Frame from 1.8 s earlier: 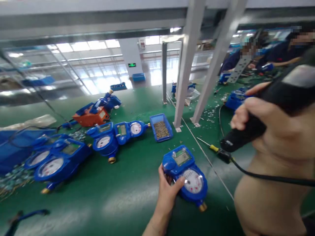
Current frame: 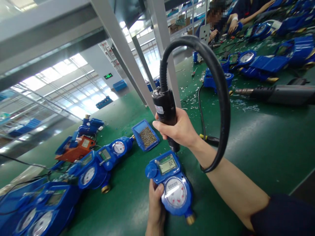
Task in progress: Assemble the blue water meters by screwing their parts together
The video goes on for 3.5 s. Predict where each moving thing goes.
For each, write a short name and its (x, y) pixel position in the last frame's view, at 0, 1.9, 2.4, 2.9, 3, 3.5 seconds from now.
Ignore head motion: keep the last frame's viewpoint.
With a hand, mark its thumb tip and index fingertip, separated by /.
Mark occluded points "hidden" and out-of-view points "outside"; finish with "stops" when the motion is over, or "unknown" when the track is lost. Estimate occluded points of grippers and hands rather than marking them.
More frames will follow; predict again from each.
blue water meter: (171, 185) (176, 174) (181, 191) (181, 190) (182, 191) (183, 195)
black electric screwdriver: (167, 118) hidden hidden outside outside (124, 218)
blue meter display cover: (163, 166) (174, 170) (173, 173) (169, 168) (169, 168) hidden
left hand: (162, 183)/(160, 171) (182, 200)/(169, 171) (172, 198)/(165, 171) (157, 188)/(165, 170) (156, 186)/(166, 170) (158, 184)/(166, 172)

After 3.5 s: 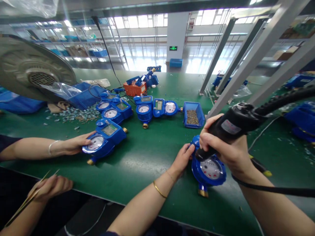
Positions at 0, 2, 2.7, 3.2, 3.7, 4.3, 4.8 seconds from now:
blue water meter: (208, 167) (209, 164) (213, 162) (204, 154) (194, 153) (196, 156) (192, 157)
black electric screwdriver: (226, 130) (277, 149) (250, 157) stops
blue meter display cover: hidden (207, 146) (213, 147) (211, 137) (205, 141) (208, 145) (205, 143)
left hand: (196, 145)/(198, 146) (201, 154)/(196, 149) (203, 156)/(203, 151) (201, 148)/(196, 147) (190, 145)/(185, 147) (189, 145)/(183, 149) (187, 147)/(186, 151)
right hand: (203, 136)/(209, 129) (256, 130)/(269, 134) (206, 163)/(239, 144) (213, 159)/(222, 148) (197, 157)/(200, 147) (204, 159)/(200, 149) (202, 160)/(192, 151)

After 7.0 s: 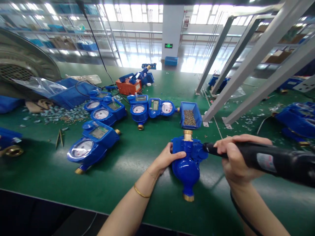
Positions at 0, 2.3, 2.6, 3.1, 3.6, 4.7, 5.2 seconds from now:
black electric screwdriver: (261, 158) (264, 182) (264, 181) (271, 191) (241, 164) (215, 140) (230, 148)
left hand: (188, 154)/(184, 142) (187, 157)/(185, 145) (188, 158)/(186, 145) (188, 158)/(185, 145) (185, 154)/(170, 144) unknown
right hand: (227, 141)/(241, 139) (220, 162)/(230, 160) (222, 161)/(233, 163) (226, 166)/(239, 171) unknown

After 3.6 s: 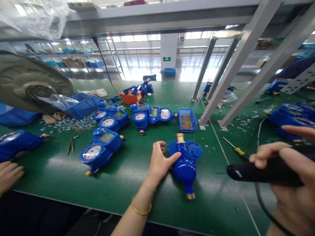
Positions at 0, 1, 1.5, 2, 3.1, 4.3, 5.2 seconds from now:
blue water meter: (185, 163) hidden hidden (186, 149) (183, 158) hidden hidden
black electric screwdriver: (219, 155) (199, 139) (211, 145) (262, 141) (197, 116) hidden (180, 125)

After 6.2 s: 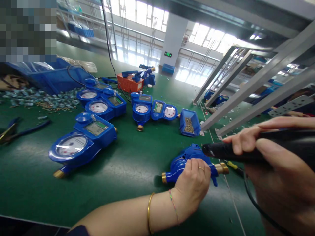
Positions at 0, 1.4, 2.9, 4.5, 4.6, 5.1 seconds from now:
blue water meter: (191, 167) (182, 171) (191, 165) (194, 165) (194, 165) (189, 174)
black electric screwdriver: (261, 147) (214, 151) hidden (239, 170) stops
blue meter display cover: hidden hidden hidden (198, 150) (198, 150) (186, 155)
left hand: (201, 171)/(201, 165) (209, 185)/(212, 171) (207, 182)/(214, 161) (192, 154)/(186, 158) (190, 156)/(184, 163) (193, 171)/(179, 144)
right hand: (241, 143)/(262, 131) (187, 150)/(190, 151) unknown

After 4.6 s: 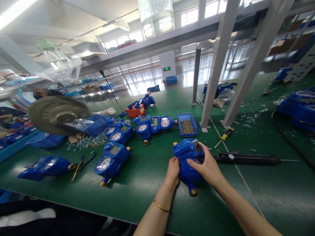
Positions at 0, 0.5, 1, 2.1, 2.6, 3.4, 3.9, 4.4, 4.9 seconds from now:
blue water meter: (189, 162) (180, 170) (179, 171) (181, 175) (181, 175) (181, 175) (184, 173) (184, 176) (184, 177)
black electric screwdriver: (250, 159) (250, 159) (250, 159) (250, 159) (250, 159) (240, 156) (259, 161) (238, 155) (197, 143)
blue meter display cover: (190, 147) (176, 155) (174, 155) hidden hidden hidden hidden hidden hidden
left hand: (182, 155)/(183, 162) (180, 166)/(170, 147) (174, 165)/(163, 147) (179, 166)/(171, 150) unknown
right hand: (189, 158)/(198, 143) (183, 164)/(187, 144) (180, 163)/(181, 142) unknown

